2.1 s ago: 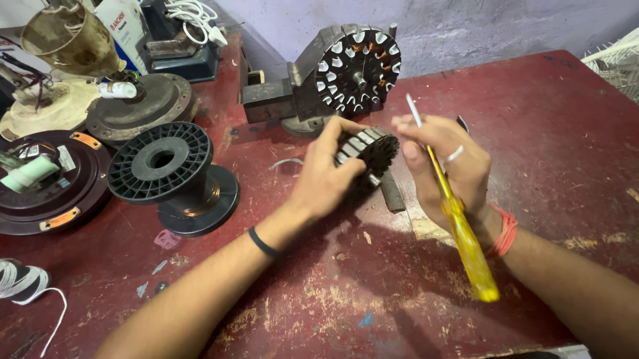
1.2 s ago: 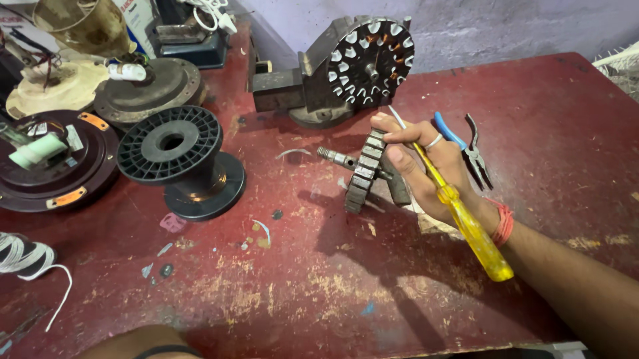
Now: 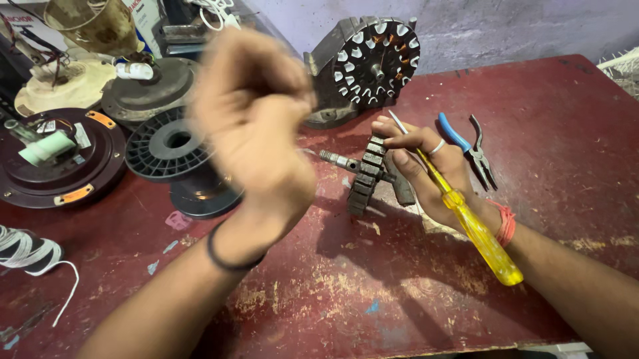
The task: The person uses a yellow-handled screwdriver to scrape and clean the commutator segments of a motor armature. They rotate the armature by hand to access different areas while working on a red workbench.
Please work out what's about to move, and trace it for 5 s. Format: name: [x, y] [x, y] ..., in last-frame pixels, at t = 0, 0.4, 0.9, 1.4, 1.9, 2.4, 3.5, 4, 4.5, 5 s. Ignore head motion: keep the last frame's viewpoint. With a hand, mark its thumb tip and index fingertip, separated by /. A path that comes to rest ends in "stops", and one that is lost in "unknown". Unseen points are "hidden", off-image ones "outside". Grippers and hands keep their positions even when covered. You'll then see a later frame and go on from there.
yellow-handled screwdriver: [454, 201] [463, 203] [481, 223] [477, 220] [472, 222] [482, 204] [531, 118] [525, 120] [482, 82] [432, 95]
bare slotted motor armature with shaft: [367, 174] [372, 166] [373, 164] [379, 162] [386, 161] [358, 182] [381, 193] stops
left hand: [314, 98]/[315, 78] [386, 164]/[398, 105] [375, 169]/[402, 120] [388, 150]/[379, 118] [397, 150]/[390, 131] [381, 170]/[383, 155] [394, 205]/[398, 174] [394, 208]/[398, 177] [402, 207]/[404, 173] [404, 206]/[404, 170]
right hand: [398, 156]/[388, 146] [411, 151]/[392, 140] [412, 171]/[412, 164] [413, 167]/[415, 162] [418, 165]/[422, 163] [417, 154]/[422, 145] [432, 163]/[424, 166] [430, 164]/[426, 163] [432, 142]/[423, 159] [418, 138]/[405, 151]

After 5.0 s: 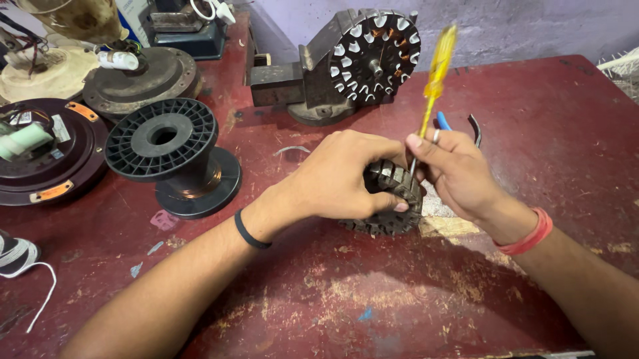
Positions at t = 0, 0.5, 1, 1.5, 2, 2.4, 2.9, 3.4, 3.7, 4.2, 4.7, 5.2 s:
yellow-handled screwdriver: [433, 91] [438, 82] [431, 81] [422, 94] [436, 88] [445, 78] [427, 89] [432, 82] [429, 81] [419, 85] [413, 94] [428, 107]
left hand: [403, 208]/[403, 170] [404, 210]/[404, 172] [405, 212]/[404, 174] [404, 213]/[408, 171] [405, 206]/[396, 168] [409, 205]/[405, 167] [406, 206]/[398, 172] [404, 205]/[395, 172] [404, 207]/[397, 173] [404, 208]/[395, 172] [404, 213]/[399, 174] [400, 209]/[392, 178]
right hand: [418, 136]/[403, 149] [417, 135]/[411, 152] [416, 135]/[411, 150] [417, 134]/[416, 155] [418, 133]/[412, 148] [428, 125]/[420, 140] [417, 133]/[414, 152] [419, 131]/[415, 149] [416, 132]/[416, 151] [414, 138]/[411, 155] [411, 143]/[410, 160] [415, 157]/[419, 167]

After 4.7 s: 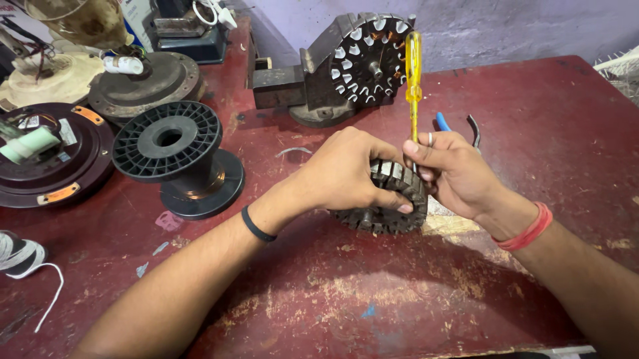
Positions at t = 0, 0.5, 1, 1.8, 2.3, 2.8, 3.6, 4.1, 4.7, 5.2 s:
yellow-handled screwdriver: [413, 96] [428, 109] [441, 100] [434, 100] [438, 94] [421, 99] [478, 76] [493, 72] [440, 102] [442, 100]
bare slotted motor armature with shaft: [381, 196] [378, 195] [377, 193] [377, 193] [351, 186] [354, 183] [369, 195] stops
left hand: [405, 212]/[400, 174] [402, 208]/[393, 177] [401, 204]/[391, 172] [401, 203]/[393, 169] [372, 184]/[363, 164] [375, 176]/[363, 162] [395, 208]/[382, 174] [399, 205]/[387, 173] [397, 208]/[408, 171] [398, 207]/[409, 172]
right hand: [412, 144]/[410, 160] [415, 158]/[420, 167] [425, 135]/[421, 148] [420, 135]/[419, 155] [400, 129]/[402, 138] [405, 126]/[415, 130] [438, 124]/[432, 147] [437, 133]/[431, 151] [422, 144]/[417, 157] [422, 140]/[420, 155]

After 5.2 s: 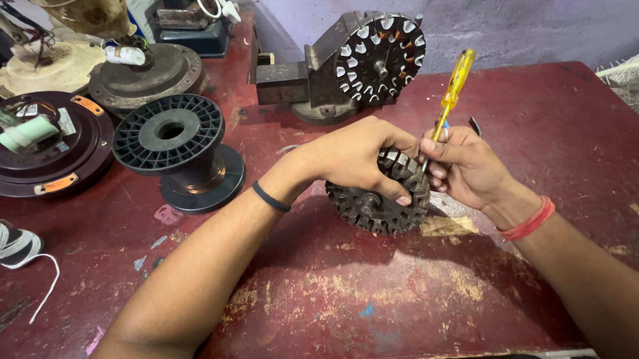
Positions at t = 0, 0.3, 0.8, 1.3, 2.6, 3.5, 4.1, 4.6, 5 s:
yellow-handled screwdriver: [449, 102] [441, 106] [434, 109] [439, 108] [434, 108] [532, 71] [552, 178] [507, 230] [518, 212]
bare slotted motor armature with shaft: [378, 192] [379, 194] [379, 194] [378, 192] [381, 192] [380, 192] [362, 190] [366, 185] [369, 187]
left hand: [404, 206]/[416, 172] [404, 208]/[402, 174] [402, 205]/[406, 173] [405, 204]/[401, 169] [405, 203]/[410, 172] [404, 200]/[386, 172] [386, 184]/[377, 152] [394, 172]/[381, 150] [390, 169]/[380, 142]
right hand: [428, 141]/[426, 156] [427, 144]/[424, 156] [426, 148]/[421, 159] [424, 146]/[421, 160] [423, 142]/[422, 162] [462, 108]/[466, 139] [442, 156]/[437, 159] [438, 165]/[439, 161] [438, 159]/[431, 151]

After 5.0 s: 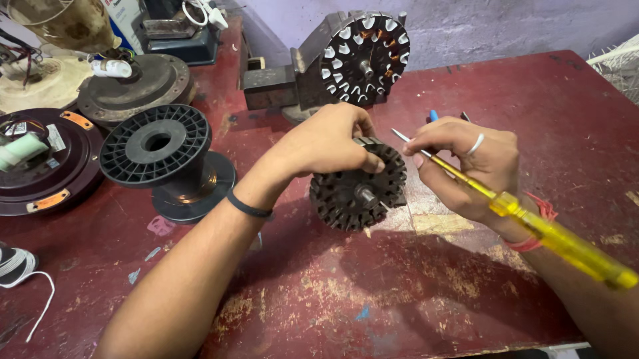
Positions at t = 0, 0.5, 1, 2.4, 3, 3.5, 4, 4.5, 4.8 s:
yellow-handled screwdriver: [504, 204] [498, 184] [524, 144] [484, 205] [516, 179] [547, 102] [454, 83] [423, 88] [431, 87]
left hand: [377, 167]/[367, 140] [382, 172]/[373, 152] [379, 169]/[369, 149] [380, 172]/[370, 153] [376, 165]/[363, 149] [375, 186]/[369, 165] [378, 191]/[379, 172] [381, 199]/[391, 177] [379, 202]/[388, 178]
right hand: [423, 154]/[415, 147] [415, 140]/[417, 128] [419, 148]/[425, 151] [404, 165]/[411, 168] [418, 159]/[425, 159] [456, 110]/[435, 118] [428, 114]/[415, 136] [413, 128]/[404, 152] [417, 122]/[409, 149]

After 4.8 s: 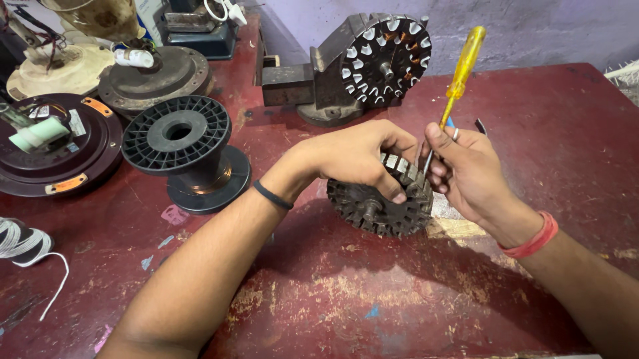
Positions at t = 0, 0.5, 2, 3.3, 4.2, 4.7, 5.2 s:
yellow-handled screwdriver: [455, 92] [439, 103] [433, 107] [478, 83] [587, 162] [531, 181] [494, 192]
left hand: [398, 204]/[408, 181] [399, 201]/[407, 178] [399, 198]/[399, 177] [398, 199]/[388, 175] [399, 180]/[403, 159] [399, 164]/[383, 149] [396, 163]/[385, 156]
right hand: [438, 126]/[429, 153] [430, 133]/[424, 158] [428, 134]/[421, 158] [442, 130]/[436, 149] [477, 145]/[460, 147] [448, 156]/[444, 158] [429, 157]/[429, 160]

